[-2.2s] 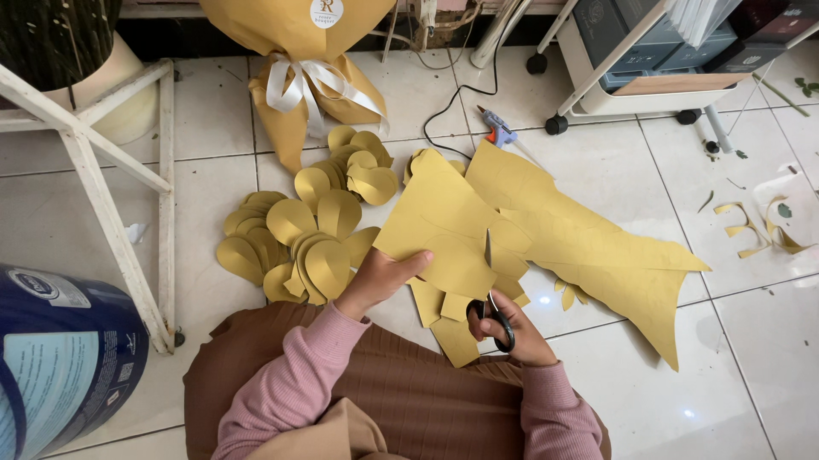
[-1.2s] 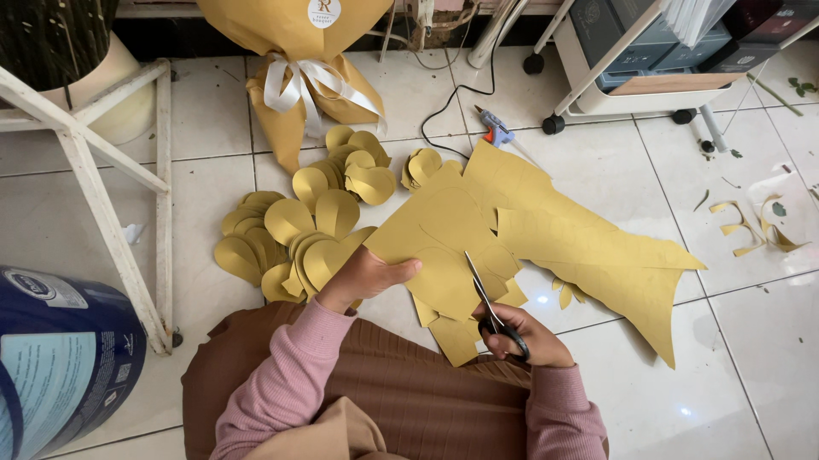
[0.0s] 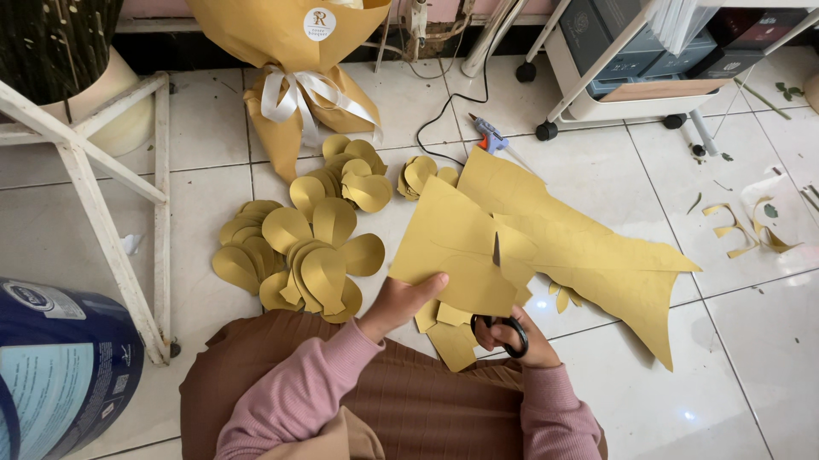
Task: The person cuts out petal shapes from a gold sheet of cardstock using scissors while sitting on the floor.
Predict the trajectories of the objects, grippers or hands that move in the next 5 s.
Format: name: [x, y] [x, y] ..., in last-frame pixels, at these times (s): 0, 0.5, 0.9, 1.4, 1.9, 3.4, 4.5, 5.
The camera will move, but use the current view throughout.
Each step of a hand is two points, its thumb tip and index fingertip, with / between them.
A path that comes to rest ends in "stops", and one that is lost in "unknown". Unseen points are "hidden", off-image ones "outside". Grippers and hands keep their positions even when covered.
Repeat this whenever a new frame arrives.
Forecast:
black-handled scissors: [498, 322] [498, 321] [495, 320] [493, 320] [498, 320] [511, 275] [459, 296] [467, 299]
gold cardstock piece: [450, 247] [456, 252] [456, 256] [457, 255] [463, 261] [448, 224] [459, 231] [470, 242]
left hand: [441, 280]/[446, 250] [451, 289]/[453, 270] [452, 291]/[454, 270] [453, 287]/[456, 265] [458, 290]/[460, 266] [421, 250]/[422, 247] [424, 254]/[407, 214] [432, 266]/[420, 224]
right hand: [490, 330]/[473, 311] [490, 326]/[476, 320] [479, 320]/[472, 318] [471, 317]/[462, 308] [470, 310]/[471, 333] [491, 279]/[497, 261] [444, 318]/[453, 286] [458, 313]/[473, 267]

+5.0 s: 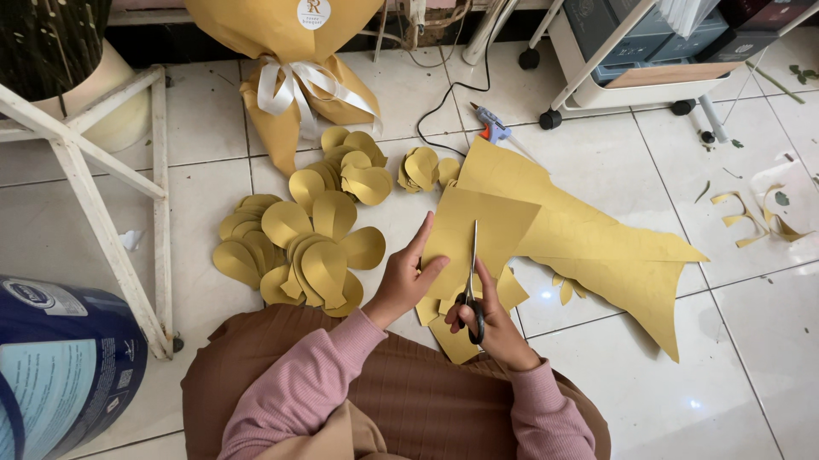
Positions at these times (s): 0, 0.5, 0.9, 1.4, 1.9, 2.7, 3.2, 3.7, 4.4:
black-handled scissors: [471, 294] [469, 295] [467, 295] [472, 289] [444, 297] [504, 265] [646, 328] [598, 329] [479, 326]
gold cardstock piece: [473, 236] [472, 237] [471, 238] [464, 255] [429, 270] [445, 296] [449, 289] [503, 329] [503, 329]
small stepped gold cardstock scrap: hidden hidden hidden hidden hidden hidden [601, 306] [555, 334] [486, 249]
left hand: [435, 261]/[422, 219] [435, 262]/[422, 220] [434, 261]/[421, 219] [440, 273]/[436, 228] [430, 283]/[419, 253] [442, 307]/[430, 302] [444, 312]/[422, 289] [497, 316]/[484, 279] [464, 270]/[458, 252]
right hand: [461, 309]/[476, 261] [459, 309]/[473, 261] [458, 309]/[472, 261] [469, 295]/[471, 268] [435, 288]/[434, 294] [497, 279]/[506, 268] [620, 337]/[638, 326] [580, 342]/[589, 318] [468, 345]/[463, 316]

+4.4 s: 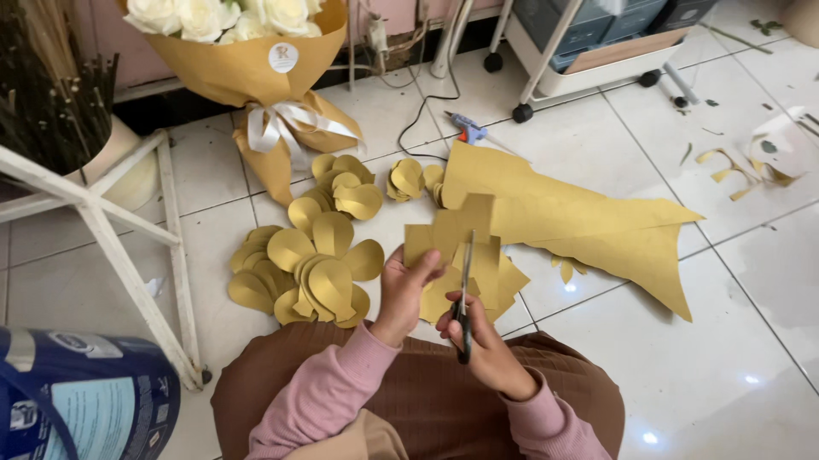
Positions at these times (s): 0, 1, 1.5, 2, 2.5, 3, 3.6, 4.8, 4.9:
black-handled scissors: [463, 304] outside outside outside outside outside [675, 388] [695, 257] [686, 252]
gold cardstock piece: [496, 309] [496, 309] [496, 309] [496, 309] [496, 309] [496, 309] [468, 284] [470, 295] [470, 295]
small stepped gold cardstock scrap: [450, 230] outside outside outside outside outside hidden [751, 186] [783, 190]
left hand: [439, 254]/[434, 241] outside/[700, 434] outside/[693, 440] outside/[694, 440] outside/[695, 442] outside/[696, 441] [476, 281]/[461, 274] [452, 292]/[449, 287] [449, 294]/[446, 290]
right hand: [454, 322]/[449, 298] outside outside outside outside outside [642, 397]/[653, 375] [687, 244]/[687, 240] [686, 239]/[684, 232]

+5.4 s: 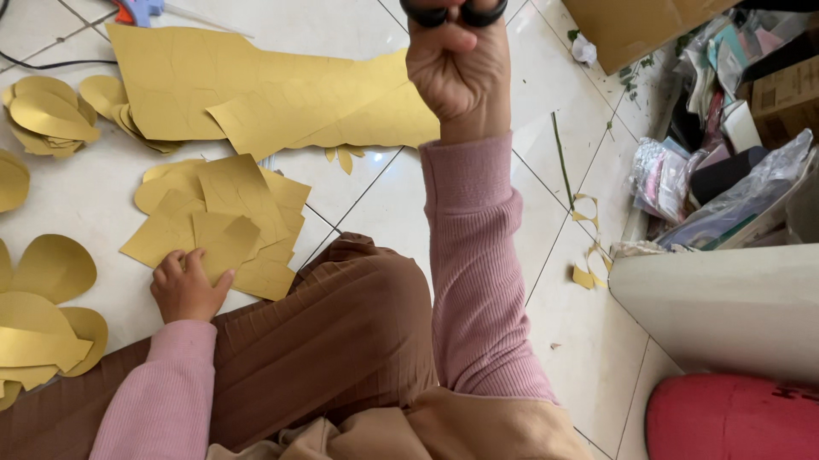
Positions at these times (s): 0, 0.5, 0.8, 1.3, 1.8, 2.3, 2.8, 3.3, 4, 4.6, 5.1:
black-handled scissors: [454, 10] [396, 95] [405, 140] [400, 150] [381, 177] [263, 150] [255, 110] [231, 189] [127, 281] [146, 285] [147, 287]
gold cardstock piece: [225, 243] [225, 243] [225, 243] [197, 229] [121, 233] [112, 270] [112, 270] hidden hidden hidden hidden
small stepped gold cardstock scrap: [410, 27] [376, 47] [373, 94] [347, 142] [346, 228] stops
gold cardstock rectangle with petal outlines: [241, 194] [241, 194] [241, 194] [241, 194] [241, 194] [243, 196] [238, 176] [7, 186] outside outside outside
left hand: [231, 273]/[201, 252] [236, 278]/[197, 247] [236, 274]/[200, 243] [223, 256]/[176, 229] [173, 261]/[108, 231] [198, 274]/[129, 258] [230, 265]/[202, 245] [35, 246]/[25, 228] outside [3, 254]/[3, 243] [28, 253]/[24, 246]
right hand: outside [383, 87]/[381, 93] [389, 131]/[397, 134] [381, 156]/[391, 150] [379, 198]/[385, 186] [268, 169]/[272, 152] [267, 140]/[262, 112] [215, 218]/[215, 182] [126, 314]/[103, 287] [146, 321]/[120, 290] [148, 323]/[121, 295]

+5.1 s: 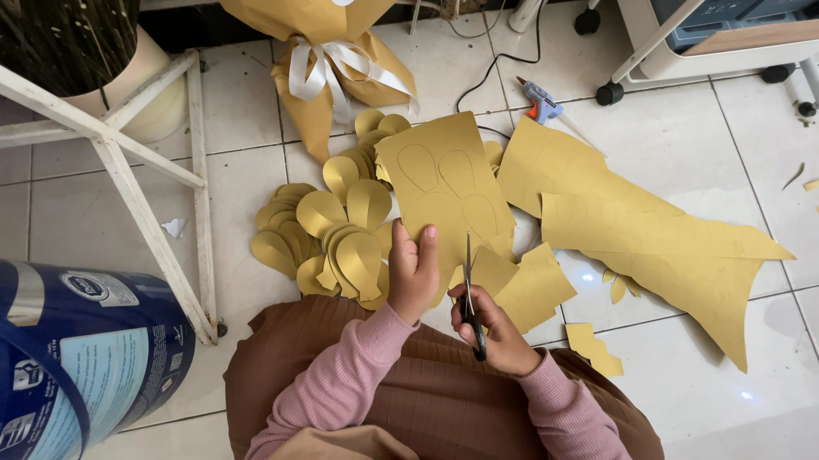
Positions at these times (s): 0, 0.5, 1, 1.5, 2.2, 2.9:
black-handled scissors: [470, 303] [481, 302] [484, 302] [479, 307] [489, 300] [501, 302]
gold cardstock rectangle with petal outlines: [445, 189] [465, 195] [470, 200] [468, 196] [487, 215] [509, 221]
left hand: [428, 237]/[427, 231] [435, 241]/[434, 230] [438, 238]/[438, 230] [440, 239]/[430, 247] [457, 254]/[450, 246] [468, 259]/[464, 255]
right hand: [458, 327]/[450, 294] [481, 334]/[458, 296] [476, 332]/[465, 288] [472, 341]/[483, 280] [481, 334]/[498, 269] [494, 334]/[506, 269]

